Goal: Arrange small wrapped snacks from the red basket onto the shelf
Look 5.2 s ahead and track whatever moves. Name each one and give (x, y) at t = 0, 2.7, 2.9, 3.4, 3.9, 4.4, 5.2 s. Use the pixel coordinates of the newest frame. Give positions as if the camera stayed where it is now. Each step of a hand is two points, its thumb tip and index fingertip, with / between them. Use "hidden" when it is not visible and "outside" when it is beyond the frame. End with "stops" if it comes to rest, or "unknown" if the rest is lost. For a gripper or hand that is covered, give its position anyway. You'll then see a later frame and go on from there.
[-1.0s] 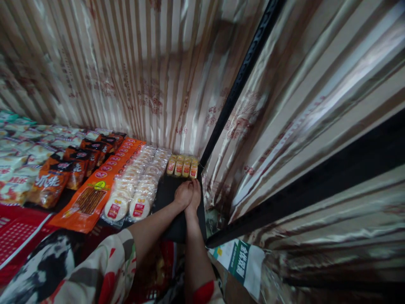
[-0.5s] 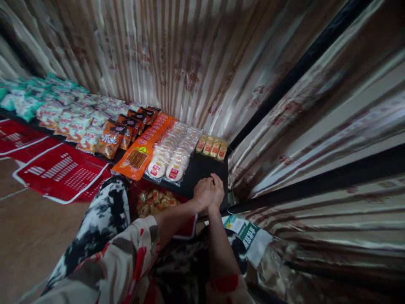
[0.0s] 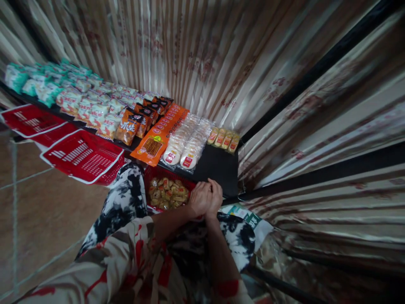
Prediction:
small yellow wrapped snack with red label: hidden hidden hidden (178, 191) (186, 195) (194, 192) (205, 186)
left hand: (211, 192)/(217, 189) (173, 200)/(175, 193) (174, 197)/(175, 191) (177, 194)/(179, 190) (184, 193)/(188, 187) (195, 187)/(197, 187) (203, 187)/(203, 187)
right hand: (210, 189)/(208, 180) (175, 192)/(172, 194) (175, 188)/(174, 192) (181, 184)/(179, 190) (188, 185)/(187, 193) (197, 186)/(196, 190) (212, 179)/(209, 187)

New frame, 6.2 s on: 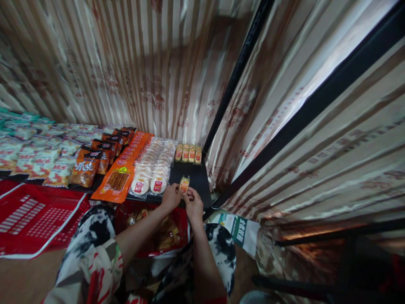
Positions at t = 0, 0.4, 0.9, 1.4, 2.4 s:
small yellow wrapped snack with red label: (184, 186) (182, 180) (181, 168) (182, 163) (180, 156)
left hand: (181, 190)/(181, 189) (181, 186)/(179, 185) (182, 175)/(182, 174) (183, 170)/(180, 166) (185, 164)/(184, 163)
right hand: (185, 193)/(186, 188) (185, 187)/(185, 183) (184, 177)/(183, 176) (183, 171)/(182, 170) (183, 167)/(182, 162)

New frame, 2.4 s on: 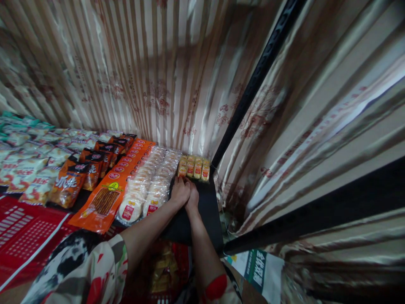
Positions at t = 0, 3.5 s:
right hand: (184, 186)/(184, 178) (160, 256)/(152, 247)

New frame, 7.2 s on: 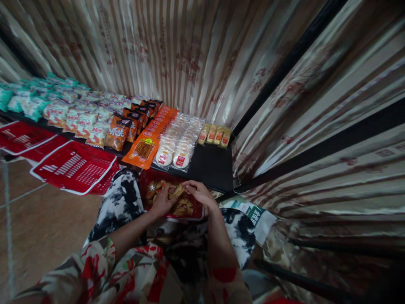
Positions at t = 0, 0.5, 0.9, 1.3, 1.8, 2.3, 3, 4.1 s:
small yellow wrapped snack with red label: (177, 192) (185, 187) (191, 182) (192, 177) (202, 169) (208, 160) (214, 149) (212, 139)
left hand: (176, 196)/(175, 190) (184, 191)/(184, 190) (187, 184)/(190, 184) (193, 174)/(193, 178) (206, 160)/(203, 168) (205, 163)/(205, 159) (213, 154)/(212, 152) unknown
right hand: (185, 186)/(181, 187) (192, 181)/(189, 177) (197, 176)/(196, 170) (203, 178)/(196, 169) (204, 172)/(203, 173) (208, 165)/(208, 167) (214, 155)/(214, 157) (214, 151)/(212, 146)

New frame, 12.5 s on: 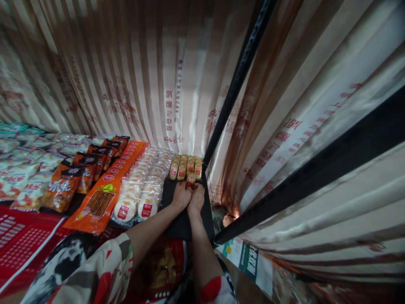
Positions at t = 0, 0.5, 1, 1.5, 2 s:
small yellow wrapped snack with red label: (190, 181) (191, 175) stops
left hand: (188, 188)/(190, 184) (190, 186)/(192, 182) (189, 184)/(194, 181) (191, 183)/(195, 180) (184, 204)/(187, 194)
right hand: (193, 190)/(193, 185) (194, 186)/(193, 181) (193, 185)/(191, 179) (191, 185)/(189, 179) (186, 195)/(183, 188)

